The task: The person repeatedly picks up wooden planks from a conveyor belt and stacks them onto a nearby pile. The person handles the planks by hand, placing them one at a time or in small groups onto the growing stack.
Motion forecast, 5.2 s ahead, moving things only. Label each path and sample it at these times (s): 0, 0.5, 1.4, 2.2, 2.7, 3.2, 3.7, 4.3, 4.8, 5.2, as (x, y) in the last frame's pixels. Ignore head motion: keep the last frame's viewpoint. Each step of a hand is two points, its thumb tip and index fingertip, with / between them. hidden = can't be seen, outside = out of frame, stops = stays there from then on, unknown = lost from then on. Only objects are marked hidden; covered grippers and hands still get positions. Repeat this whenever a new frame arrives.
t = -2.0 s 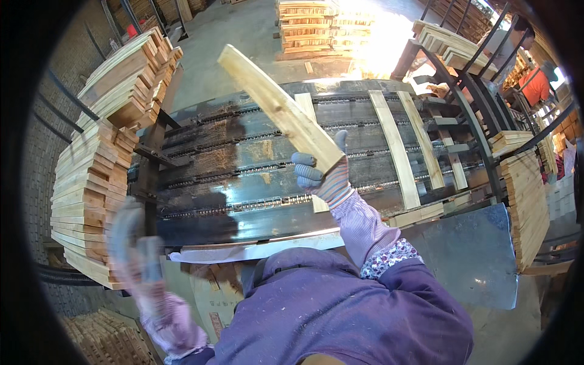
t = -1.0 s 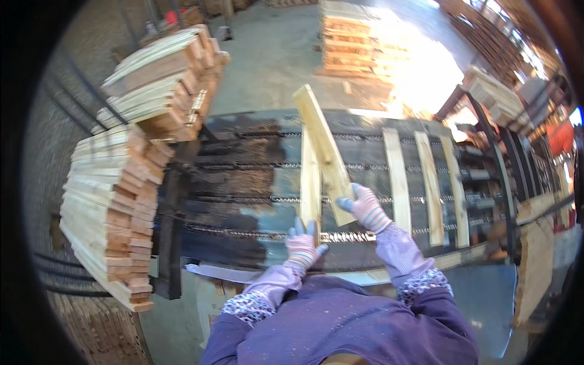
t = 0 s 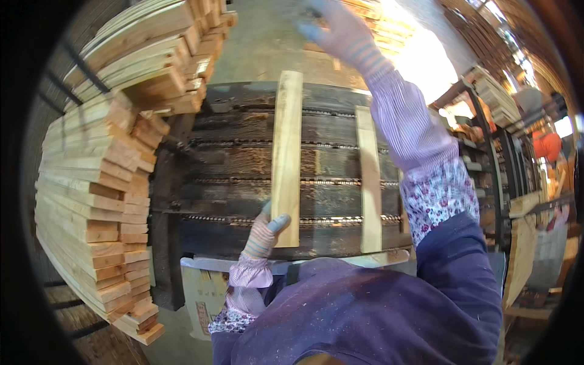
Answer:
bundle of wooden planks: (287, 158) (316, 178) (320, 186) (328, 195) (342, 187) (336, 189) (342, 194) (364, 180) (346, 186) (325, 171)
long wooden plank: hidden hidden (482, 197) (482, 197) (482, 197) (482, 197) (482, 197) (442, 204) (454, 187) (418, 145)
left hand: (286, 216)/(283, 198) (304, 220)/(301, 209) (316, 231)/(307, 215) (314, 254)/(317, 237) (330, 241)/(327, 231) (337, 236)/(324, 214) (332, 244)/(321, 224) (358, 219)/(345, 199) (339, 225)/(336, 218) (322, 235)/(293, 214)
right hand: (297, 26)/outside (333, 227)/(343, 196) (343, 217)/(337, 188) (356, 219)/(369, 190) (361, 206)/(363, 182) (359, 218)/(347, 190) (368, 202)/(379, 177) (357, 217)/(364, 192) (363, 205)/(374, 177) (371, 168)/(384, 151)

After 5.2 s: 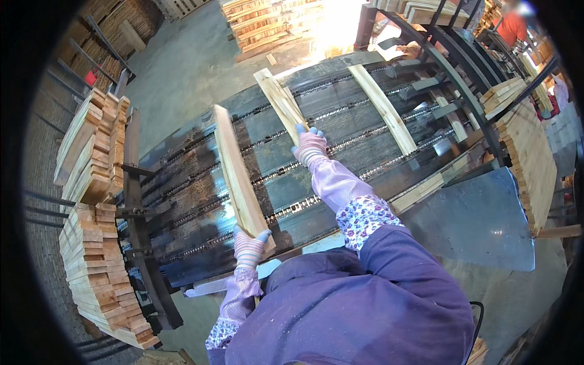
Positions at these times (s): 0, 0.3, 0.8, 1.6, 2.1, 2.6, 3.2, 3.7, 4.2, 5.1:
bundle of wooden planks: (238, 178) (245, 174) (233, 180) (286, 164) (259, 177) (250, 178) (226, 190) hidden (56, 239) (61, 228)
long wooden plank: (287, 111) (317, 103) (336, 109) (288, 158) (243, 163) (256, 167) (263, 176) (243, 160) (293, 102) hidden
left hand: (270, 233)/(242, 224) (276, 234)/(244, 222) (256, 230)/(239, 215) (310, 213)/(285, 197) (275, 222)/(260, 207) (249, 221)/(247, 214) (242, 228)/(229, 215) (60, 248)/(51, 255) (56, 201)/(56, 223) (101, 92)/(80, 104)
right hand: (295, 150)/(303, 126) (335, 140)/(343, 116) (365, 154)/(370, 124) (309, 195)/(312, 170) (284, 202)/(291, 166) (284, 199)/(292, 166) (307, 200)/(306, 169) (291, 182)/(282, 155) (325, 162)/(312, 136) (201, 32)/outside

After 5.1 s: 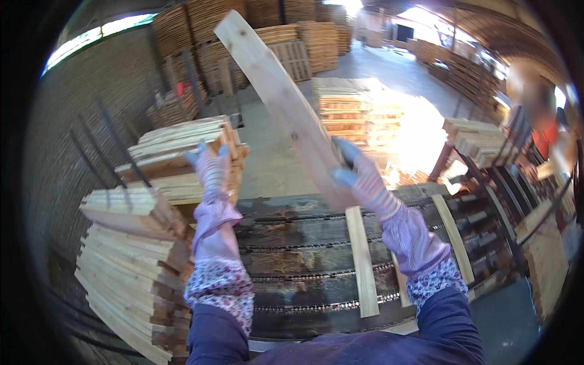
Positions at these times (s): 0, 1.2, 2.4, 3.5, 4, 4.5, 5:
bundle of wooden planks: (362, 260) (319, 256) (316, 272) (358, 272) (370, 283) (410, 262) (428, 267)
left hand: (229, 146)/(206, 139) (337, 307)/(327, 285) (313, 314)/(316, 292) (355, 304)/(349, 289) (359, 320)/(354, 311) (395, 305)/(386, 287) (418, 300)/(414, 295)
right hand: (334, 175)/(336, 140) (395, 290)/(397, 279) (347, 310)/(339, 292) (380, 288)/(370, 282) (410, 289)/(416, 275) (423, 291)/(419, 280) (418, 290)/(400, 285)

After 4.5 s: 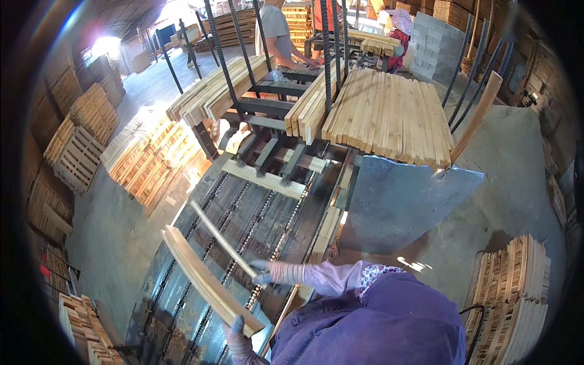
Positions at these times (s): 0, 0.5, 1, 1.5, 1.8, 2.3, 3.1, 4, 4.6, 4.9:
bundle of wooden planks: (206, 281) (227, 269) (223, 259) (228, 272) (217, 281) (201, 294) hidden hidden hidden hidden
pale wooden plank: (265, 180) (265, 180) (265, 180) (265, 180) (265, 180) (265, 180) (265, 180) (209, 254) (122, 357) hidden
left hand: (240, 317)/(228, 303) (245, 303)/(251, 290) (285, 301)/(272, 292) (279, 303)/(268, 300) (281, 309)/(262, 306) (259, 357)/(243, 347) unknown
right hand: (255, 279)/(252, 266) (244, 288)/(238, 289) (266, 291)/(249, 262) (291, 300)/(260, 270) (278, 306)/(247, 281) (234, 306)/(214, 283) unknown

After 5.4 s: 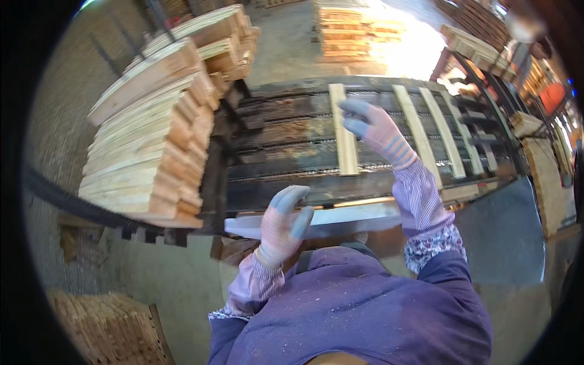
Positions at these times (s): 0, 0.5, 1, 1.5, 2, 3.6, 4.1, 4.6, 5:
bundle of wooden planks: (344, 130) (339, 123) (365, 121) (412, 123) (425, 111) (418, 125) (407, 125) (452, 115) (457, 133)
left hand: (307, 213)/(301, 190) (350, 180)/(337, 160) (362, 176)/(358, 159) (413, 167)/(405, 167) (429, 168)/(414, 163) (420, 169)/(403, 149) (411, 185)/(398, 152) (458, 151)/(442, 140) (460, 150)/(447, 151)
right hand: (346, 129)/(341, 112) (424, 211)/(431, 197) (421, 178)/(412, 161) (422, 186)/(412, 168) (418, 165)/(419, 143) (458, 157)/(445, 145) (474, 162)/(476, 143) (476, 145)/(473, 135) (464, 155)/(457, 145)

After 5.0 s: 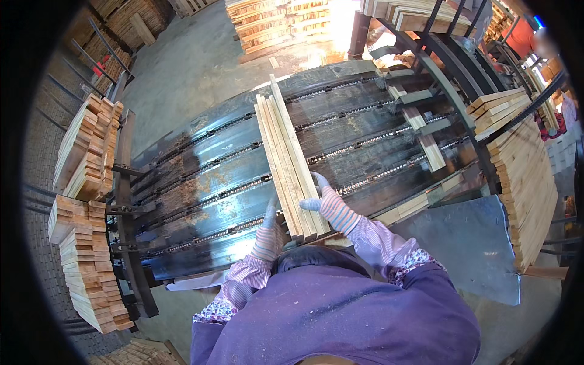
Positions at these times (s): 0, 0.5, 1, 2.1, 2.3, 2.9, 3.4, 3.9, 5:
bundle of wooden planks: (286, 169) (268, 174) (280, 162) (251, 174) (208, 188) hidden (62, 245) (67, 237) (67, 237)
long pale wooden plank: (297, 151) (288, 145) (280, 146) (289, 165) (266, 164) (235, 139) (255, 119) (53, 131) hidden
left hand: (277, 206)/(282, 194) (268, 208)/(283, 200) (299, 210)/(280, 194) (256, 206)/(247, 194) (190, 236)/(203, 210) unknown
right hand: (297, 204)/(306, 175) (288, 205)/(298, 168) (300, 201)/(304, 167) (331, 202)/(335, 166) (318, 196)/(318, 161) (294, 183)/(291, 145) (308, 159)/(301, 125) (105, 130)/(96, 101) (283, 164)/(287, 138)

